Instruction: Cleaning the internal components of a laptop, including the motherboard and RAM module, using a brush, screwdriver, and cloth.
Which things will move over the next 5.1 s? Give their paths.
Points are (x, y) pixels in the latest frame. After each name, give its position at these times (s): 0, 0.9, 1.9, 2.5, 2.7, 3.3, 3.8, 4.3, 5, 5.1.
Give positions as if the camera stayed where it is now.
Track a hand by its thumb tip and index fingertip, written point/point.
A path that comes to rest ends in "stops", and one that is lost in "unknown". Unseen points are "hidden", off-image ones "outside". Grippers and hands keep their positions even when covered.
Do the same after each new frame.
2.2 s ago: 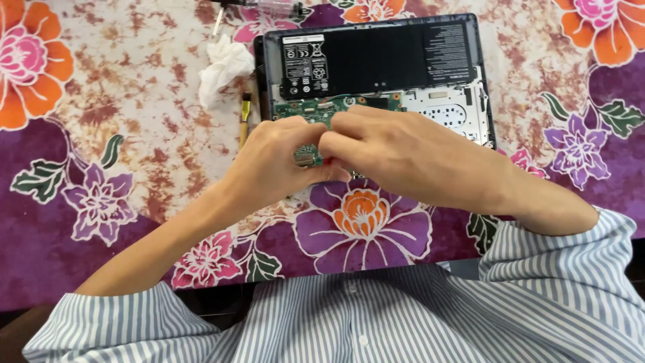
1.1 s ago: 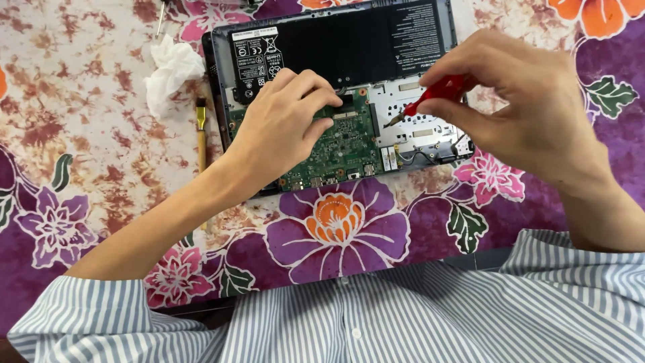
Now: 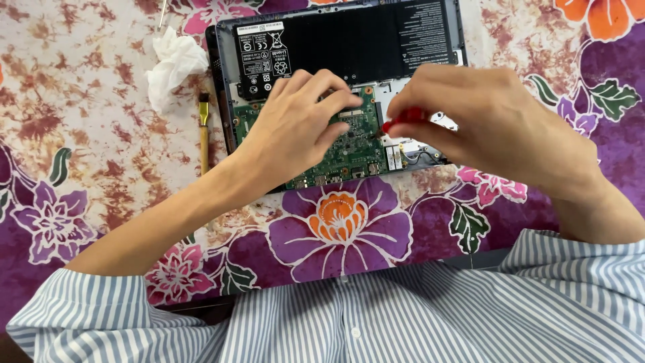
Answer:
red-handled screwdriver: (401, 120) hidden (396, 101) (384, 129) (389, 128) (385, 131) (387, 125) (389, 119) (434, 76) (451, 54)
left hand: (344, 126)/(355, 102) (392, 120)/(418, 82) (403, 125)/(437, 47) (401, 146)/(433, 64) (404, 142)/(430, 64) (383, 167)/(405, 103) (397, 134)/(421, 59) (403, 139)/(416, 69) (383, 110)/(394, 78) (376, 97)/(389, 77)
right hand: (390, 134)/(396, 125) (413, 130)/(390, 122) (432, 124)/(402, 124) (433, 124)/(412, 133) (384, 151)/(395, 120) (464, 117)/(401, 125) (452, 110)/(392, 109) (391, 138)/(386, 112) (442, 91)/(436, 65) (468, 51)/(461, 44)

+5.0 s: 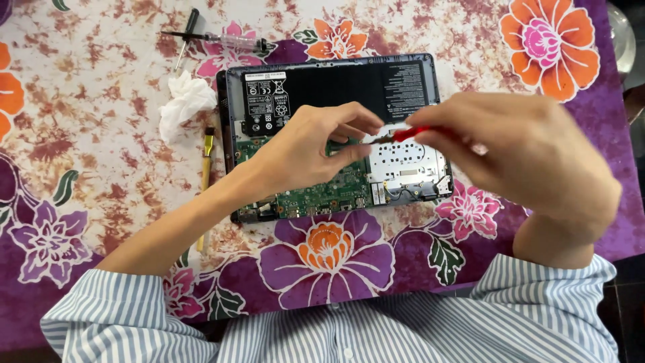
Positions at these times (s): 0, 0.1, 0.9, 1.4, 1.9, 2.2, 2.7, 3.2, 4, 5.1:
red-handled screwdriver: (411, 133) (425, 117) (422, 117) (417, 127) (407, 187) (406, 190) (405, 194) (408, 193) (402, 194) (407, 191)
left hand: (370, 155)/(380, 130) (365, 144)/(376, 129) (373, 145)/(369, 134) (369, 137)/(369, 118) (374, 192)/(380, 184) (370, 202)/(379, 197) (366, 200)/(380, 198) (368, 201)/(385, 198) (393, 201)/(423, 157) (413, 203)/(399, 184)
right hand: (418, 145)/(413, 125) (438, 116)/(432, 110) (433, 110)/(431, 108) (421, 119)/(430, 120) (475, 189)/(420, 191) (511, 206)/(412, 189) (499, 213)/(415, 199) (498, 207)/(418, 197) (461, 201)/(430, 213) (448, 206)/(417, 202)

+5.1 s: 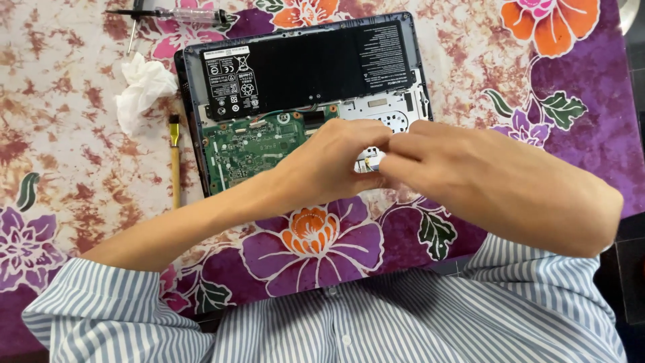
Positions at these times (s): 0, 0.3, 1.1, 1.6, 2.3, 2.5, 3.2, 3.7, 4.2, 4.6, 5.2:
red-handled screwdriver: (390, 169) (391, 168) hidden hidden (387, 169) (391, 166) (405, 157) (408, 163) (410, 167) (391, 168) (385, 168)
left hand: (397, 181)/(380, 163) (402, 184)/(386, 167) (401, 188)/(412, 153) (397, 174)/(399, 166) (387, 177)/(387, 168) (384, 175)/(386, 163) (370, 181)/(373, 171) (358, 168)/(359, 173) (363, 174)/(359, 187) (367, 181)/(359, 172) (373, 182)/(361, 169)
right hand: (433, 183)/(399, 180) (409, 188)/(418, 182) (425, 184)/(385, 176) (427, 172)/(415, 184) (455, 167)/(415, 177) (450, 168)/(412, 180) (521, 170)/(452, 175) (454, 169)/(448, 173) (472, 172)/(441, 177) (495, 177)/(434, 185) (501, 175)/(428, 185)

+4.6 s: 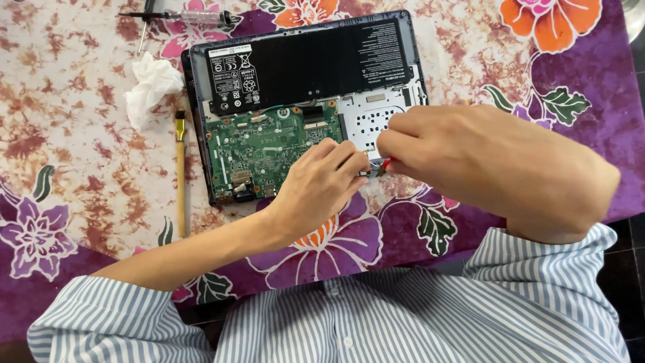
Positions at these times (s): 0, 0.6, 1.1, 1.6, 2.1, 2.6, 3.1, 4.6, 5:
red-handled screwdriver: (387, 163) (380, 163) (393, 154) (384, 142) (350, 127) (357, 118) (324, 118) (149, 136) (149, 136)
small wireless card with wires: (360, 165) (360, 165) (360, 165) (360, 165) (360, 165) (360, 165) (360, 165) (360, 166) (372, 139)
left hand: (366, 178)/(358, 169) (371, 179)/(359, 167) (365, 170)/(360, 170) (348, 163)/(343, 163) (320, 152)/(334, 143) (316, 151)/(322, 110) (331, 135)/(325, 118) (198, 155)/(194, 145) (214, 146)/(211, 143)
right hand: (490, 171)/(428, 179) (495, 170)/(423, 179) (498, 169)/(431, 168) (396, 147)/(421, 136) (372, 130)/(378, 111) (384, 118)/(390, 102) (340, 111)/(345, 101) (360, 183)/(359, 151) (370, 153)/(383, 127)

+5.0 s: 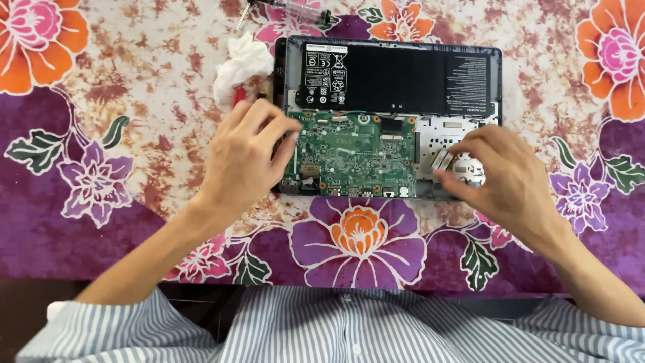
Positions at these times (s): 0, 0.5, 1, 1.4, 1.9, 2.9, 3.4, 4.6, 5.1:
wooden-handled brush: (254, 148) (254, 148) (254, 148) (254, 148) (254, 148) (254, 148) (239, 163) (340, 136) (345, 136)
small wireless card with wires: (442, 161) hidden hidden hidden hidden hidden hidden (422, 151) (422, 151)
battery cable with white connector: (341, 115) (347, 113) (339, 115) (337, 116) (339, 114) (338, 116) (345, 95) (340, 113) (340, 113)
left hand: (295, 134)/(293, 130) (331, 107)/(323, 112) (317, 106)/(317, 116) (318, 107)/(318, 117) (317, 106)/(319, 116) (313, 105)/(316, 112) (247, 113)/(254, 106) (273, 127)/(272, 121) (275, 130)/(289, 109)
right hand: (437, 174)/(456, 152) (363, 116)/(359, 114) (342, 113)/(345, 117) (343, 113)/(341, 116) (347, 110)/(343, 112) (354, 112)/(358, 114) (358, 99)/(361, 100) (354, 145)/(345, 139) (357, 139)/(340, 138)

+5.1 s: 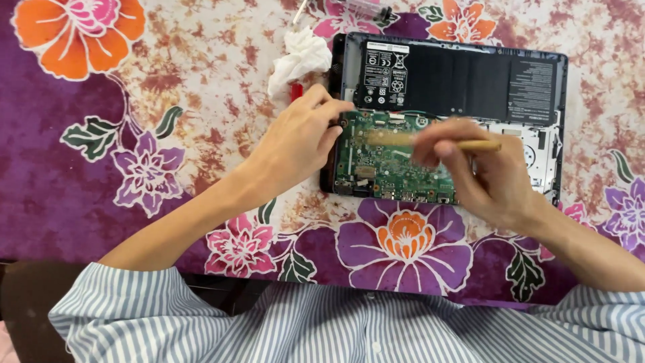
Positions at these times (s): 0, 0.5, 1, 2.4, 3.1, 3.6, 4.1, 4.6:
wooden-handled brush: (428, 141) (477, 170) (522, 178) (485, 112) (418, 148) (389, 144) (382, 151) (424, 154)
green motherboard: (398, 158) (398, 158) (408, 155) (411, 146) (411, 137) stops
left hand: (336, 128)/(350, 107) (349, 125)/(351, 114) (348, 116)/(353, 111) (349, 132)/(351, 98) (364, 195)/(357, 168) (361, 189)/(352, 170) (362, 188)/(350, 175) (372, 205)/(362, 201)
right hand: (440, 145)/(417, 141) (499, 157)/(463, 167) (553, 164)/(510, 179) (451, 213)/(482, 158) (403, 195)/(426, 190) (377, 183)/(395, 183) (375, 186)/(394, 188) (430, 166)/(405, 147)

